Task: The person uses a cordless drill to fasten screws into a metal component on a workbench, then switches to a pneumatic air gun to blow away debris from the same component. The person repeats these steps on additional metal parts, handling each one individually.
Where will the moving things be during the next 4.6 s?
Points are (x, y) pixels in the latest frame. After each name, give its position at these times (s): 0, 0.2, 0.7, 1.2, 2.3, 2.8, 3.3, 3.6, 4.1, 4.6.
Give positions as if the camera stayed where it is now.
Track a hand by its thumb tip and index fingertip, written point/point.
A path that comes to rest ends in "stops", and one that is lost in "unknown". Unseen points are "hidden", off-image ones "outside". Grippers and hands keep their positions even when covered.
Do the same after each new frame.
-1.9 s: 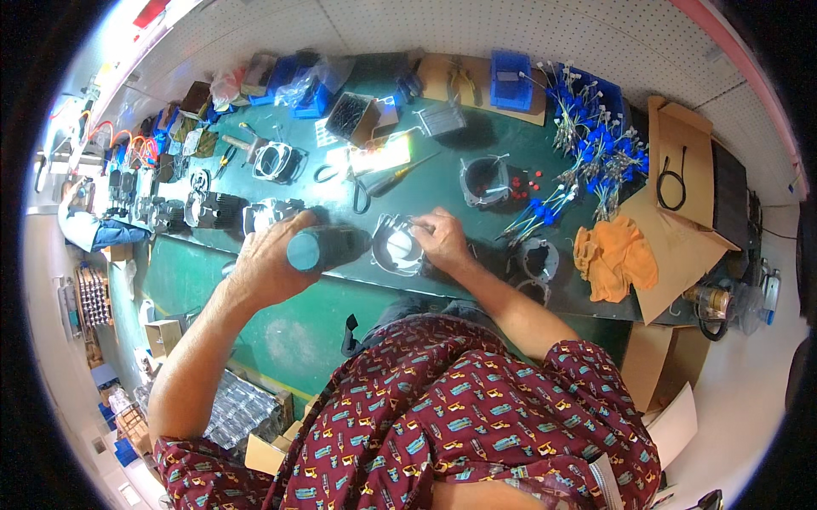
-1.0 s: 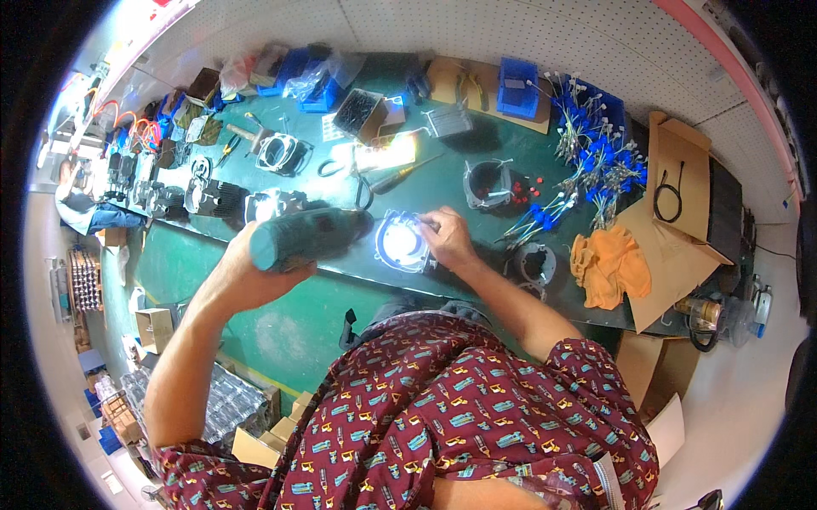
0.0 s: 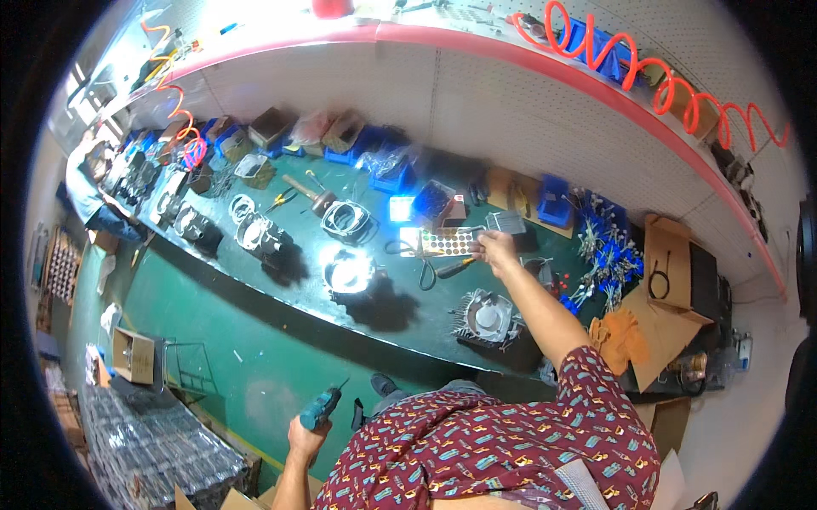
teal cordless drill: (320, 408) (299, 435) (263, 428) (231, 386) (132, 314) (113, 278) (112, 246) (113, 245) (117, 219) (125, 214)
left hand: (328, 424)/(321, 417) (306, 448)/(306, 430) (276, 437)/(271, 424) (241, 397)/(235, 393) (137, 315)/(141, 318) (117, 278)/(120, 280) (114, 249)/(114, 248) (116, 248)/(115, 246) (119, 222)/(121, 223) (127, 218)/(128, 219)
right hand: (480, 236)/(477, 235) (462, 235)/(461, 233) (444, 216)/(444, 208) (453, 219)/(452, 217) (158, 237)/(160, 240) (144, 213)/(144, 219) (142, 195)/(142, 200) (134, 194)/(135, 197) (186, 182)/(190, 183) (201, 184)/(204, 184)

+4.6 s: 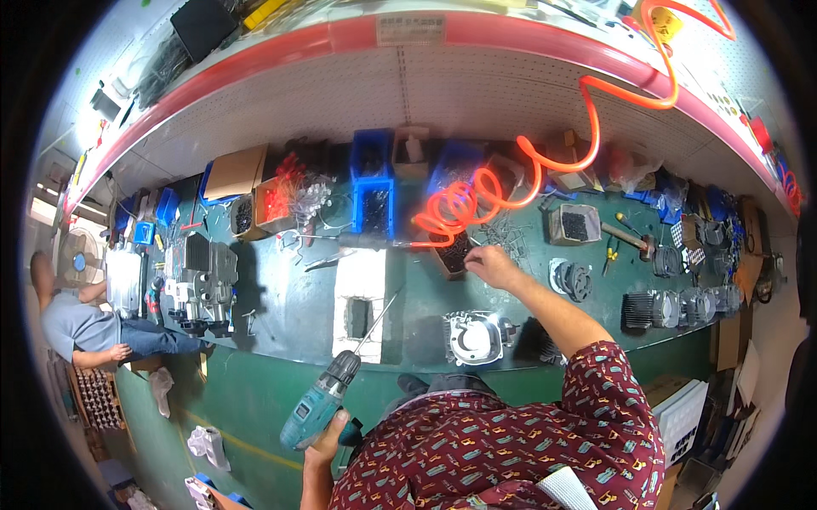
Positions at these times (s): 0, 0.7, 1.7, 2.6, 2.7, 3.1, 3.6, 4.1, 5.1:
teal cordless drill: (319, 405) (315, 432) (278, 337) (276, 326) (274, 325) (272, 330) (277, 335) (283, 336) (292, 336)
small black screw: hidden hidden (402, 253) (435, 300) (434, 301) (433, 313) (433, 321) stops
left hand: (341, 413)/(337, 408) (338, 435)/(329, 426) (293, 357)/(296, 342) (288, 352)/(295, 332) (286, 353)/(294, 334) (282, 358)/(289, 343) (288, 362)/(293, 350) (293, 363)/(299, 351) (301, 364)/(311, 347)
right hand: (469, 265)/(468, 262) (378, 231)/(376, 231) (428, 256)/(422, 251) (442, 302)/(437, 291) (441, 304)/(437, 294) (441, 315)/(436, 307) (441, 322)/(437, 315) (442, 327)/(439, 317) (450, 318)/(443, 305)

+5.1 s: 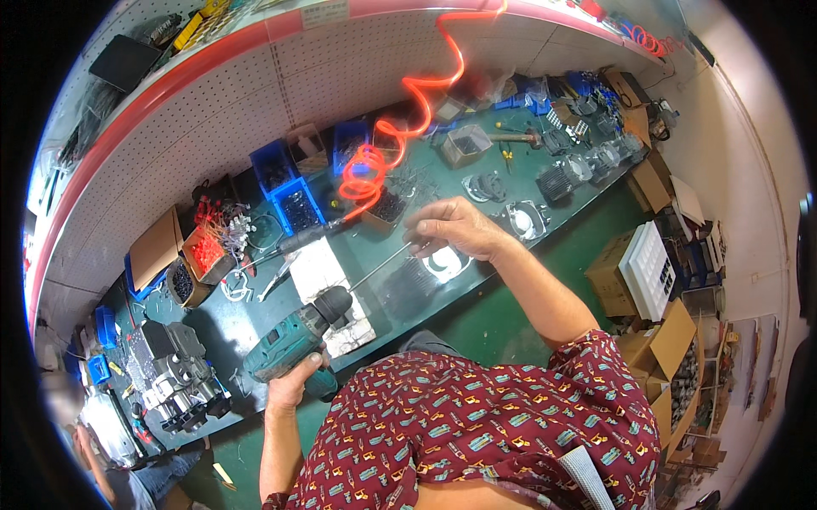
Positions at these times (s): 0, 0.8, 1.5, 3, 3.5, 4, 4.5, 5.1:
teal cordless drill: (294, 339) (295, 338) (294, 349) (277, 339) (277, 334) (279, 336) (284, 338) (287, 340)
left hand: (317, 360)/(316, 341) (319, 359)/(319, 341) (318, 369)/(316, 355) (303, 363)/(303, 350) (295, 353)/(298, 335) (301, 356)/(304, 342) (308, 357)/(307, 342) (309, 359)/(308, 342)
right hand: (421, 227)/(408, 226) (429, 224)/(419, 218) (428, 252)/(423, 252) (415, 228)/(405, 227) (415, 228)/(407, 227) stops

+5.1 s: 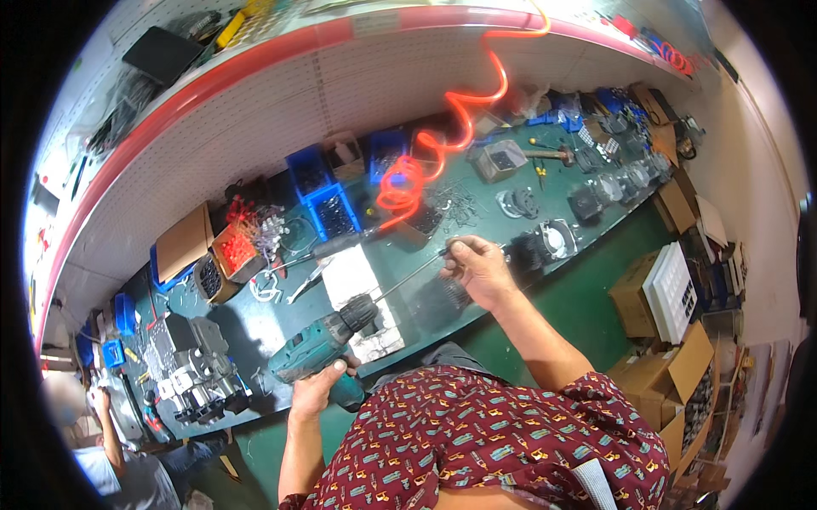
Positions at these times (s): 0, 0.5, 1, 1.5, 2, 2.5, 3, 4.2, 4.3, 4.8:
teal cordless drill: (319, 344) (323, 352) (322, 350) (310, 366) (309, 377) (293, 373) (296, 359) (301, 356) stops
small black screw: (444, 251) (432, 253) (402, 236) hidden hidden hidden hidden hidden hidden hidden
small black screw: hidden hidden hidden hidden hidden hidden (379, 231) (417, 256) stops
left hand: (341, 365)/(340, 347) (346, 372)/(342, 354) (345, 366)/(346, 357) (333, 376)/(337, 367) (332, 384)/(337, 377) (317, 383)/(321, 373) (322, 376)/(324, 364) (320, 376)/(324, 362) (319, 372)/(324, 360) (328, 369)/(329, 358)
right hand: (458, 245)/(450, 245) (445, 244)/(438, 245) (412, 220)/(404, 228) (352, 229)/(350, 230) (348, 228)/(348, 229) (346, 216)/(342, 213) (385, 227)/(379, 224) (425, 248)/(421, 248) (426, 247)/(422, 247) (432, 248)/(428, 248)

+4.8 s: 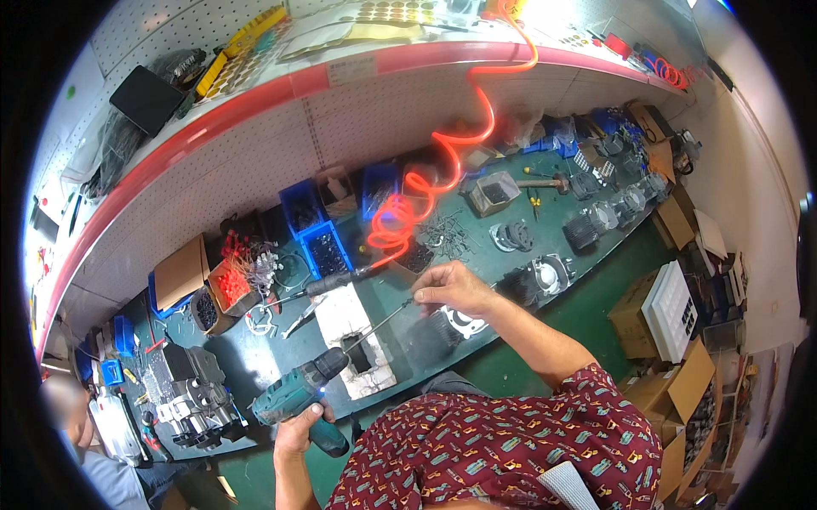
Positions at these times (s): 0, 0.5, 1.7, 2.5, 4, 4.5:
teal cordless drill: (295, 390) (300, 389) (310, 370) (310, 355) (324, 349) (327, 352)
small black screw: (408, 301) (414, 302) (369, 274) (359, 258) (390, 274) (397, 274)
left hand: (317, 409)/(319, 397) (326, 407)/(323, 395) (323, 384)/(332, 383) (321, 367)/(333, 367) (332, 364)/(347, 362) (336, 366)/(350, 365)
right hand: (418, 295)/(414, 294) (421, 296)/(418, 297) (373, 268)/(371, 271) (362, 253)/(359, 256) (392, 230)/(385, 219) (385, 213)/(381, 209)

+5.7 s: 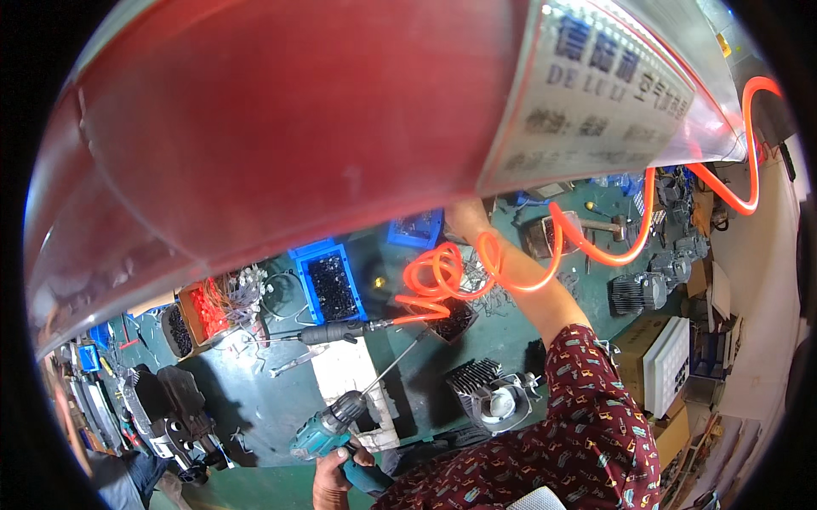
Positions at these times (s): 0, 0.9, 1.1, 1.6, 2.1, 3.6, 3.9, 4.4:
teal cordless drill: (328, 428) (328, 427) (329, 422) (340, 432) (337, 445) (312, 458) (312, 457) (291, 456)
small black screw: (424, 334) (430, 340) (426, 338) (433, 341) (442, 344) (373, 350) (371, 349) hidden
left hand: (341, 451)/(356, 442) (340, 450)/(356, 442) (341, 445)/(354, 446) (358, 458)/(368, 447) (355, 468)/(367, 455) (327, 476)/(339, 467) (327, 475)/(338, 466) (310, 473)/(322, 461)
right hand: (446, 199)/(434, 189) (473, 244)/(472, 230) (471, 240)/(470, 235) (498, 235)/(497, 233) (471, 314)/(468, 319) (318, 204)/(320, 206) (314, 211)/(317, 213) (303, 232)/(310, 229)

